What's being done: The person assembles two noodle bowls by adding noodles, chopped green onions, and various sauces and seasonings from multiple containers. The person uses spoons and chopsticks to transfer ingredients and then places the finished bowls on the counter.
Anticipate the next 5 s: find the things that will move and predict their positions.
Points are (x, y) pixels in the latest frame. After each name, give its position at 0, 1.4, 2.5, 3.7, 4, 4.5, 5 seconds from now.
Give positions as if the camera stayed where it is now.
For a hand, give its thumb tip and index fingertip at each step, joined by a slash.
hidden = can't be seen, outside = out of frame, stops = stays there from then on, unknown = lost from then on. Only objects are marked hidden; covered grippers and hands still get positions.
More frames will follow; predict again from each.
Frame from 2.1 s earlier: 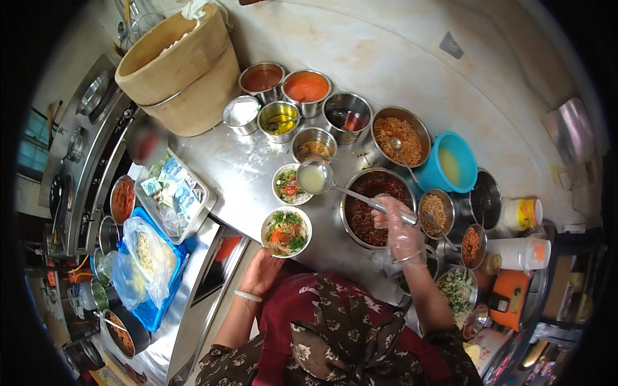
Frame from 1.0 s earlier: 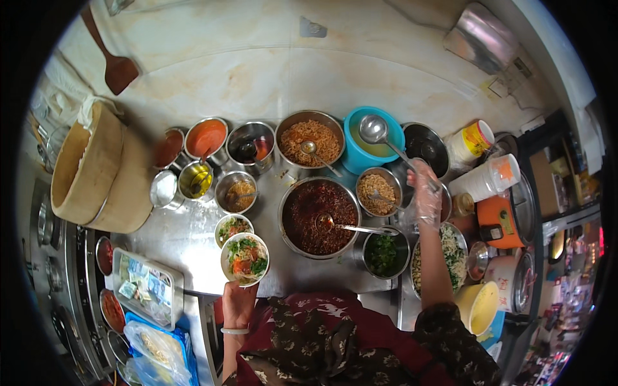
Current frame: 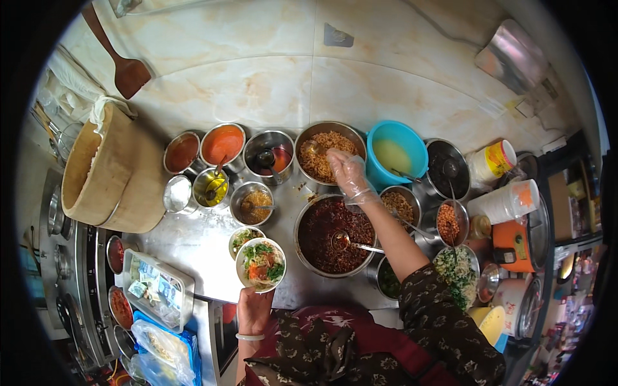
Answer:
white paper noodle bowl: hidden (292, 236) (298, 219) (298, 215) (290, 225) (295, 223) (298, 218)
small long-handled steel ladle: (323, 152) (346, 176) (347, 174) (352, 167) (336, 185) (329, 175) (342, 174)
right hand: (334, 157)/(334, 156) (373, 168)/(361, 175) (378, 170)/(366, 175) (372, 183)/(367, 176) (343, 188)/(345, 188) (348, 183)/(340, 177) (374, 171)/(363, 176)

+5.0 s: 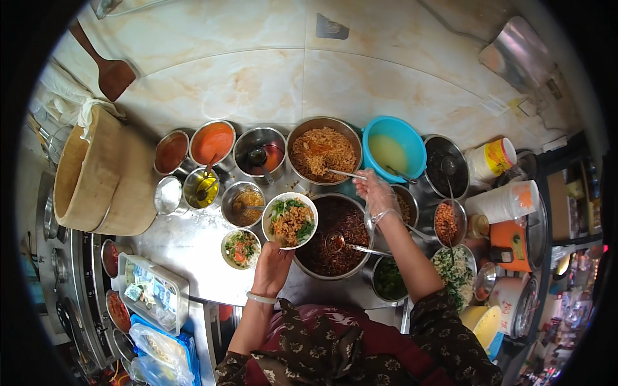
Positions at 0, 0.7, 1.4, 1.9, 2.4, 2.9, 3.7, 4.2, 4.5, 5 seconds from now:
white paper noodle bowl: (290, 221) (282, 225) (216, 288) (210, 270) (204, 270) stops
small long-handled steel ladle: (336, 172) (312, 204) (249, 256) (289, 220) (297, 205) (329, 228) (325, 215) (316, 201) (320, 197) (315, 200)
large steel basin of chili oil: (332, 236) (332, 236) (332, 236) (332, 236) (332, 236) (333, 236) (308, 267) (307, 268) (308, 268) (300, 263)
left hand: (276, 242)/(284, 231) (276, 245)/(283, 230) (223, 306)/(225, 293) (214, 288)/(217, 278) (223, 293)/(229, 289) (309, 259)/(308, 256) (281, 294)/(281, 288) (279, 294)/(278, 288) (276, 293)/(276, 288) (265, 293)/(263, 286)
right hand: (369, 169)/(358, 174) (366, 195)/(352, 199) (278, 282)/(268, 274) (327, 211)/(317, 221) (333, 203)/(325, 209) (366, 240)/(357, 247) (348, 195)/(342, 207) (344, 188)/(336, 199) (344, 189)/(335, 198) (337, 187)/(330, 198)

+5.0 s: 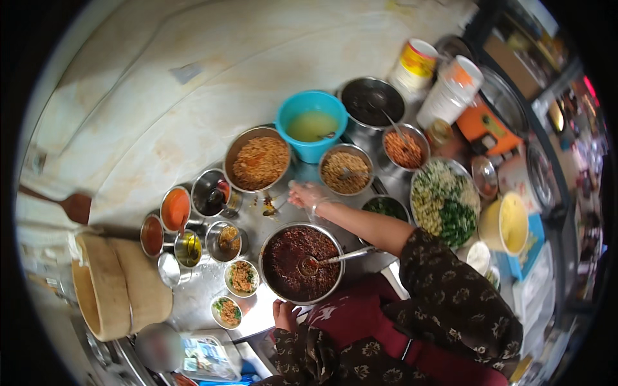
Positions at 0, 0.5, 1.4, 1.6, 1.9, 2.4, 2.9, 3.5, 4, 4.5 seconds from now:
large steel basin of chili oil: (301, 262) (290, 266) (282, 271) (284, 271) (286, 270) (292, 268) (297, 265) stops
left hand: (291, 304)/(286, 299) (268, 302)/(270, 297) (259, 307)/(265, 307) (259, 307)/(264, 308) (263, 306)/(266, 308) (267, 304)/(270, 304) (272, 302)/(273, 301) (276, 306)/(271, 301) (277, 306)/(273, 301) (272, 302)/(275, 299)

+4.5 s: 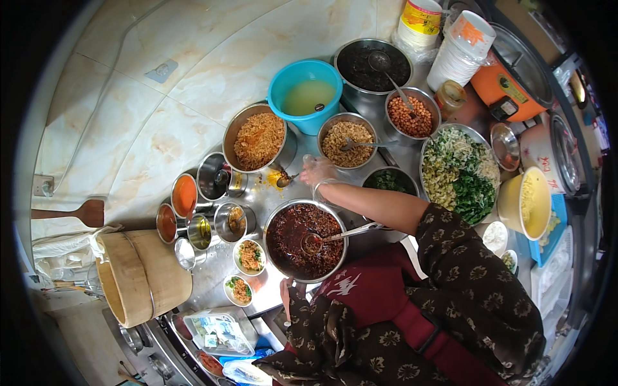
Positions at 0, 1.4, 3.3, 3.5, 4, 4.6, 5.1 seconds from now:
white paper noodle bowl: (250, 257) (250, 257) (250, 257) (260, 258) (254, 265) (314, 184) (321, 175)
small long-handled steel ladle: (294, 177) hidden (273, 152) stops
large steel basin of chili oil: (306, 240) (300, 198) stops
left hand: (283, 278)/(287, 275) (294, 241)/(295, 236) (276, 270)/(276, 271) (274, 271)/(275, 271) (258, 284)/(256, 266) (300, 205)/(307, 196) (308, 196)/(315, 184)
right hand: (304, 156)/(304, 167) (272, 261)/(265, 258) (386, 146)/(387, 135) (383, 149)/(384, 141) (371, 139)/(369, 135) (391, 131)/(382, 136) (387, 153)/(379, 142)

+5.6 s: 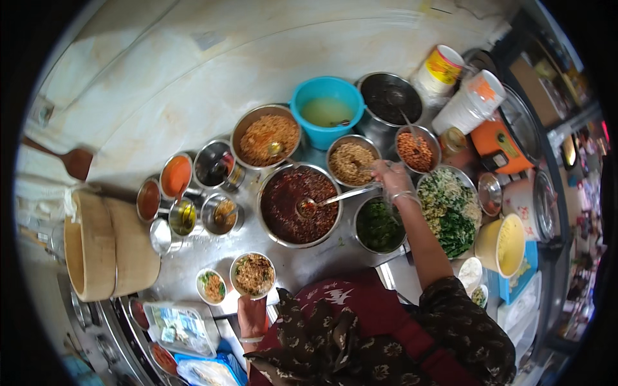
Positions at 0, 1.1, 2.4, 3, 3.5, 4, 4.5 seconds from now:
white paper noodle bowl: (211, 287) (201, 289) (273, 229) (226, 279) (222, 283) stops
left hand: (245, 292)/(251, 278) (204, 304)/(208, 296) (260, 251)/(266, 232) (227, 295)/(228, 289) (227, 299)/(213, 301) (303, 292)/(303, 286) (309, 294)/(307, 291)
right hand: (377, 161)/(373, 168) (380, 162)/(373, 167) (382, 175)/(381, 172) (393, 156)/(395, 143) (299, 252)/(293, 248) (310, 295)/(301, 291) (376, 255)/(357, 241)

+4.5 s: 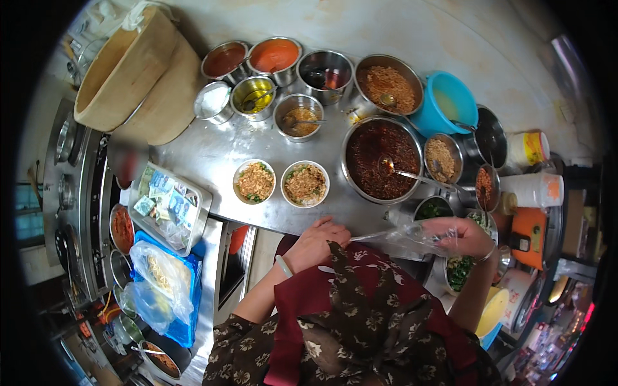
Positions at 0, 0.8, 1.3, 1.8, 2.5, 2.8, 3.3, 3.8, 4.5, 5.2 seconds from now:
white paper noodle bowl: (305, 184) (305, 184) (300, 184) (297, 195) (390, 144) (386, 139) (370, 140) (338, 175) (311, 200) (314, 197)
large steel soup ladle: (463, 124) (463, 124) (460, 123) (473, 132) (495, 142) (468, 166) (446, 167) (483, 137) (469, 125) (422, 141)
left hand: (344, 244)/(343, 241) (305, 218)/(306, 215) (282, 199)/(281, 200) (276, 214)/(281, 205) (362, 159)/(367, 153) (363, 156)/(369, 149) (355, 155)/(360, 146) (312, 195)/(318, 177) (289, 210)/(295, 202) (255, 198)/(257, 203)
right hand: (439, 243)/(426, 223) (458, 273)/(460, 280) (454, 111)/(457, 118) (478, 143)/(478, 137) (524, 182)/(516, 174) (512, 207)/(502, 200) (482, 222)/(479, 212) (521, 167)/(512, 160) (480, 138)/(479, 134) (486, 166)/(475, 159)

